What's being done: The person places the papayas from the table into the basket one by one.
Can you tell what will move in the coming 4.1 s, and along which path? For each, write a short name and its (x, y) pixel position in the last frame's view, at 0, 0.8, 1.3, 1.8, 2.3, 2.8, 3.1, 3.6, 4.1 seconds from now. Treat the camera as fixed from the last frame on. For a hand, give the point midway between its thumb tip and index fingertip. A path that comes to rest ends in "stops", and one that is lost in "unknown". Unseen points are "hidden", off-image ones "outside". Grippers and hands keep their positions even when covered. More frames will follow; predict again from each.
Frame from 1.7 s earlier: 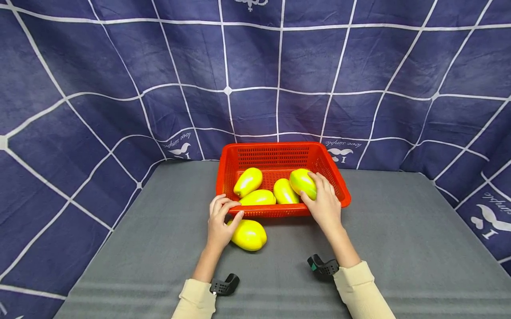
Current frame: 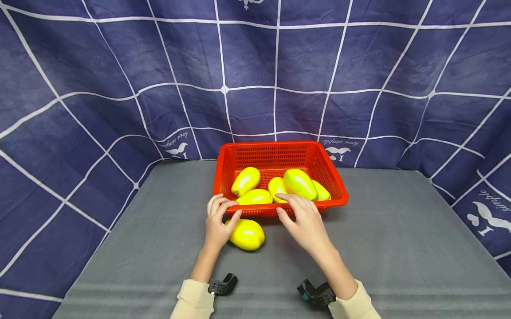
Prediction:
yellow-green papaya: (247, 234) (244, 235) (243, 235) (245, 234) (244, 238) (244, 238) (251, 237) (261, 223) (272, 208)
right hand: (275, 205) (238, 235) (235, 241) (237, 239) (237, 240) (239, 242) (245, 239) (257, 226) (270, 210)

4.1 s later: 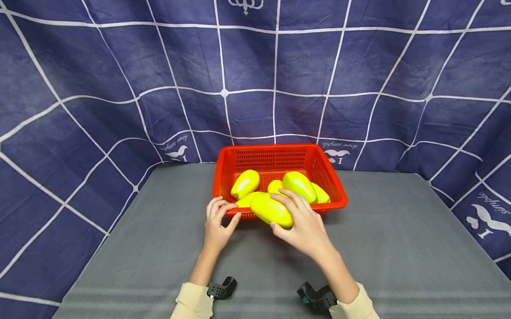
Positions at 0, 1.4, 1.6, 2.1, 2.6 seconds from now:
yellow-green papaya: (271, 210) (272, 189) stops
right hand: (269, 212) (267, 190) (269, 192) (276, 195) (303, 193)

